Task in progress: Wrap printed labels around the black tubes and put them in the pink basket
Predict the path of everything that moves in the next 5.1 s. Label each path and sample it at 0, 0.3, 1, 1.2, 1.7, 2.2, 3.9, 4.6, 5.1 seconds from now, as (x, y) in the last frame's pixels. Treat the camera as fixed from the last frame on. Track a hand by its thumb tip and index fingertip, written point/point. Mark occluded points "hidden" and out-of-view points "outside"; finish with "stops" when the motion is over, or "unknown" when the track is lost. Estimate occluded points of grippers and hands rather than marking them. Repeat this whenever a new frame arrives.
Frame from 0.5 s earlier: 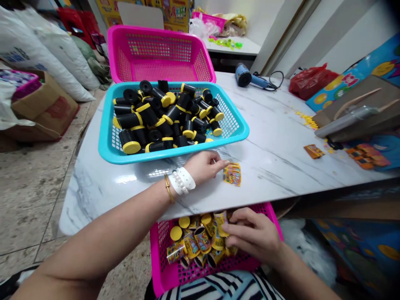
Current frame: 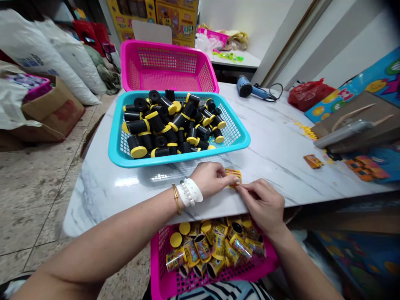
black tube with yellow cap: hidden hidden hidden hidden hidden hidden (255, 163) (246, 168) (232, 176)
yellow printed label sleeve: hidden hidden (249, 177) (253, 178) (251, 171) (245, 173) hidden (234, 166) (229, 176)
small stack of yellow printed labels: (234, 178) (237, 185) (233, 183) stops
left hand: (239, 179)/(227, 182) (240, 183)/(237, 187) (247, 173)/(246, 177) (242, 166)/(239, 175) (242, 167)/(238, 172) (244, 171)/(242, 170) unknown
right hand: (240, 188)/(239, 190) (240, 183)/(238, 178) (257, 173)/(251, 188) (262, 173)/(254, 186) (259, 168)/(254, 184) (252, 171)/(248, 187) (259, 165)/(255, 159) (240, 175)/(254, 165) (241, 188)/(241, 176)

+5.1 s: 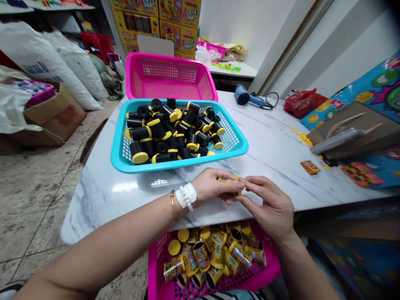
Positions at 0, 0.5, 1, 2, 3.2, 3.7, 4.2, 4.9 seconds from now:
black tube with yellow cap: (231, 182) (236, 181) (234, 181) (239, 221) (236, 248) stops
yellow printed label sleeve: (229, 182) (233, 180) (231, 179) (234, 220) hidden hidden hidden hidden
small stack of yellow printed labels: (231, 188) (231, 188) (231, 188) (231, 188) (237, 191) (248, 180) (246, 177) (237, 190)
left hand: (250, 184)/(243, 187) (248, 185)/(245, 181) (245, 187)/(243, 182) (254, 194)/(232, 210) (238, 185)/(232, 192) (245, 180)/(245, 186) (244, 180)/(242, 185) (234, 175)/(235, 179)
right hand: (240, 194)/(240, 182) (239, 191)/(242, 181) (238, 189)/(237, 186) (245, 230)/(244, 224) (237, 188)/(235, 184) (250, 176)/(245, 184) (248, 172)/(242, 178) (243, 175)/(241, 174)

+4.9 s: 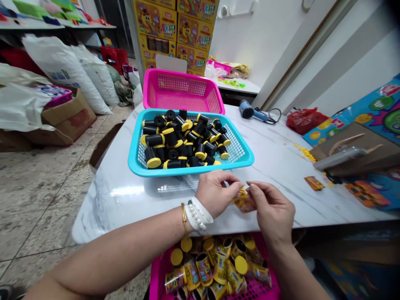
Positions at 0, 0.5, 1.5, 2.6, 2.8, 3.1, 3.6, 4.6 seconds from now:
black tube with yellow cap: (152, 157) (152, 157) (152, 157) (148, 156) (173, 149) (276, 171) (251, 186) (246, 191)
yellow printed label sleeve: hidden hidden (253, 190) (235, 199) (232, 200) (237, 184) (237, 182) (233, 184)
small stack of yellow printed labels: (244, 200) (236, 203) stops
right hand: (250, 186)/(248, 184) (233, 209)/(231, 210) (259, 186)/(255, 193) (141, 163)/(151, 154) (162, 155)/(162, 146) (277, 172)/(271, 160) (251, 190)/(253, 181) (247, 199)/(252, 184)

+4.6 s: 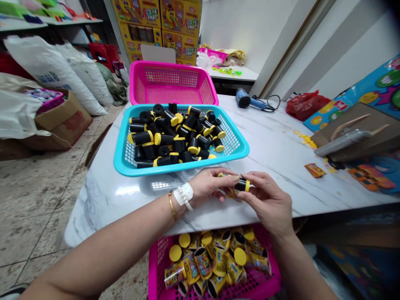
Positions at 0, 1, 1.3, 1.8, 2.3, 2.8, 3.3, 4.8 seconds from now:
black tube with yellow cap: (241, 184) (234, 187) (225, 180) (232, 183) (233, 181) (236, 178) (235, 180) (228, 188)
yellow printed label sleeve: (226, 178) (229, 185) (224, 178) (230, 182) (230, 181) (234, 178) (233, 179) (228, 190)
left hand: (242, 177)/(239, 178) (243, 180)/(232, 185) (245, 182)/(236, 185) (246, 185)/(238, 183) (245, 186)/(242, 183) (242, 180)/(234, 183) (244, 187)/(237, 183) (241, 176)/(233, 195)
right hand: (242, 192)/(247, 177) (239, 194)/(240, 181) (237, 191)/(235, 179) (238, 191)/(241, 182) (236, 188)/(239, 184) (239, 187)/(242, 181) (241, 185)/(239, 187) (235, 194)/(237, 186)

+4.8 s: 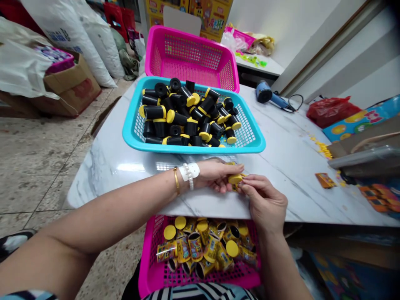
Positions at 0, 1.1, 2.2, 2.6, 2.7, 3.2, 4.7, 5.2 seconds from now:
black tube with yellow cap: (235, 179) (258, 231) hidden hidden hidden hidden hidden hidden
yellow printed label sleeve: (235, 181) (257, 229) hidden hidden hidden hidden hidden hidden
yellow printed label sleeve: hidden hidden hidden hidden hidden (245, 175) (259, 178) (252, 174)
left hand: (254, 169)/(239, 187) (259, 187)/(246, 194) (249, 185)/(240, 188) (243, 171)/(234, 177) (240, 169)/(232, 175) (250, 184)/(240, 181) (257, 174)/(253, 174) (254, 175)/(255, 175)
right hand: (241, 187)/(245, 179) (262, 242)/(256, 233) (231, 239)/(229, 224) (271, 218)/(266, 208) (263, 194)/(258, 186) (254, 183)/(252, 182) (262, 176)/(252, 189) (255, 177)/(247, 186)

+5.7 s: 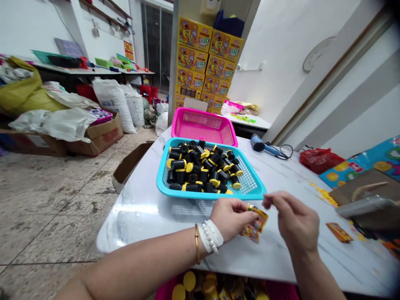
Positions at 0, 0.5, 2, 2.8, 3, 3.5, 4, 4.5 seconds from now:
black tube with yellow cap: hidden (226, 163) (270, 224) (258, 224) (256, 224) (261, 237) (258, 235) (256, 225)
yellow printed label sleeve: (257, 217) (248, 212) (255, 217) (255, 222) (253, 222) (259, 235) (257, 233) (254, 222)
left hand: (260, 217)/(255, 221) (256, 213)/(249, 215) (247, 205)/(249, 211) (267, 219)/(256, 223) (267, 230)/(261, 225) (271, 222)/(257, 239) (269, 218)/(258, 237) (268, 228)/(261, 228)
right hand: (264, 194)/(261, 197) (226, 166)/(224, 161) (266, 227)/(275, 223) (261, 236)/(267, 220) (260, 238)/(266, 227) (263, 242)/(262, 221) (260, 244)/(262, 230) (259, 238)/(263, 231)

